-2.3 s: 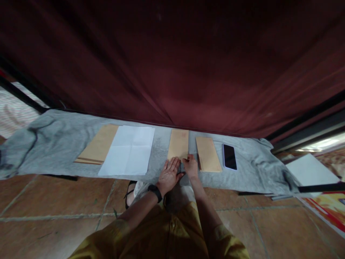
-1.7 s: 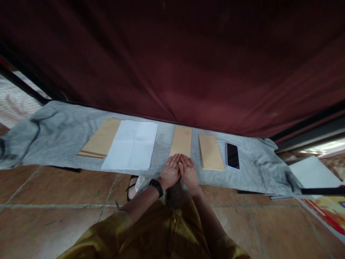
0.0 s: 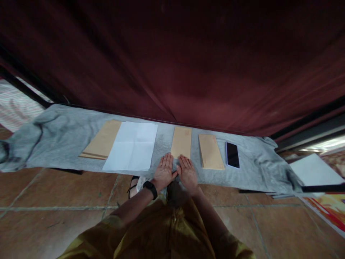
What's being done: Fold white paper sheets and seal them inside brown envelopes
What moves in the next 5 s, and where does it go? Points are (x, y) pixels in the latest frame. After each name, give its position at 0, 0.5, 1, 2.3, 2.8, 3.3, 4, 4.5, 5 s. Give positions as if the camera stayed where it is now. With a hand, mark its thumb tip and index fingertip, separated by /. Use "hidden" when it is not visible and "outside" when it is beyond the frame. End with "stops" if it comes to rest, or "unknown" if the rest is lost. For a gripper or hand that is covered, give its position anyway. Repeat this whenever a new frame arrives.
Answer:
brown envelope: (181, 142) (181, 142) (181, 142) (182, 143) (182, 141) (186, 136) (183, 145) stops
left hand: (177, 170)/(173, 157) (177, 169)/(180, 158) (177, 168)/(178, 157) (173, 162)/(174, 154) (176, 154)/(175, 154) (184, 151)/(181, 151) (178, 156)/(175, 158) (177, 156)/(175, 157) unknown
right hand: (178, 166)/(178, 158) (181, 167)/(181, 158) (183, 167)/(183, 158) (181, 166)/(184, 157) (181, 166)/(184, 157) (186, 154)/(184, 158) (184, 162)/(181, 163) (180, 166)/(179, 157) (180, 168)/(180, 159)

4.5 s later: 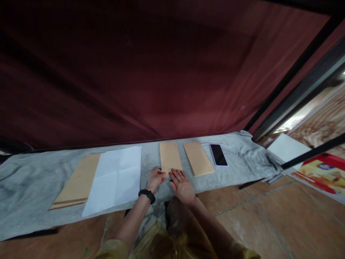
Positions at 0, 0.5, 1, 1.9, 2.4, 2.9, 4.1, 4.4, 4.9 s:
right hand: (171, 183)/(169, 173) (172, 185)/(170, 175) (176, 183)/(173, 174) (178, 182)/(176, 174) (174, 185)/(173, 175) (176, 185)/(177, 174) (179, 185)/(178, 174) (179, 185)/(178, 174) (175, 185)/(174, 175)

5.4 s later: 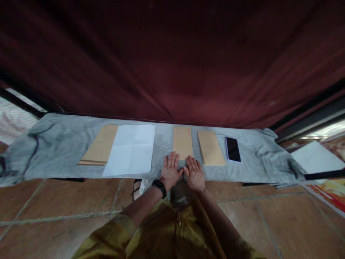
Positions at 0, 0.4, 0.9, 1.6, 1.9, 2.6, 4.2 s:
brown envelope: (183, 142) (183, 142) (183, 142) (183, 143) (182, 141) (183, 139) (210, 146)
left hand: (182, 168)/(178, 156) (181, 170)/(175, 156) (180, 172)/(182, 161) (181, 173)/(181, 160) (182, 174)/(181, 160) (184, 176)/(183, 160) (210, 160)/(206, 155)
right hand: (185, 168)/(186, 159) (188, 167)/(189, 158) (182, 164)/(182, 156) (191, 162)/(192, 155) (191, 157)/(193, 155) (190, 158)/(192, 159) (227, 159)/(225, 157)

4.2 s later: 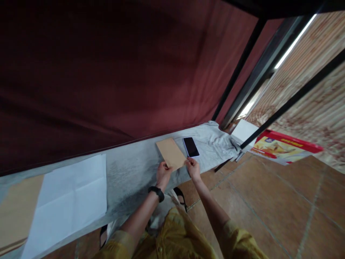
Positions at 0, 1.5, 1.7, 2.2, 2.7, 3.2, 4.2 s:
left hand: (173, 168)/(169, 164) (164, 164)/(164, 161) (163, 161)/(166, 160) (165, 162)/(166, 159) (171, 171)/(169, 161) (171, 172)/(171, 165) (173, 173)/(173, 167)

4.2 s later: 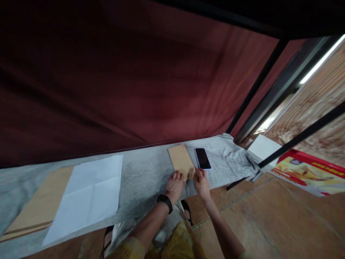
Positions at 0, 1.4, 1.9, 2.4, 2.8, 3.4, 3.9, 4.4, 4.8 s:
creased white paper sheet: (87, 194) (87, 194) (92, 193) (92, 192) (91, 192) (91, 191) (63, 192) (87, 192) (118, 175)
left hand: (183, 182)/(183, 176) (66, 210)/(64, 210) (66, 202)/(69, 202) (69, 199)/(68, 200) (70, 192)/(68, 196) (59, 194)/(62, 197) (34, 190)/(32, 194) unknown
right hand: (196, 176)/(194, 169) (123, 201)/(117, 203) (123, 203)/(118, 198) (122, 204)/(117, 197) (123, 204)/(116, 198) (122, 206)/(116, 199) (121, 201)/(116, 197) (131, 173)/(125, 178) (147, 166)/(149, 166)

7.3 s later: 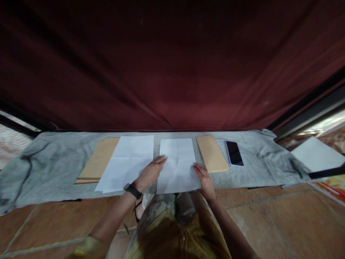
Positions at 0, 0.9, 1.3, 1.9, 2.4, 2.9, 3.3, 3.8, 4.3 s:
creased white paper sheet: (178, 165) (179, 164) (179, 164) (179, 164) (178, 164) (178, 165) (178, 165) (177, 160) (176, 157)
left hand: (160, 168)/(169, 160) (178, 164)/(177, 155) (173, 169)/(179, 159) (171, 175)/(176, 167) (170, 190)/(172, 177) (154, 184)/(162, 172) (159, 180)/(165, 169) (160, 169)/(160, 172) (160, 165)/(156, 156)
right hand: (196, 181)/(192, 167) (198, 182)/(192, 167) (195, 185)/(192, 171) (196, 185)/(192, 172) (199, 184)/(192, 172) (199, 183)/(193, 174) (199, 184)/(194, 176) (197, 172)/(195, 169) (195, 165)/(195, 160)

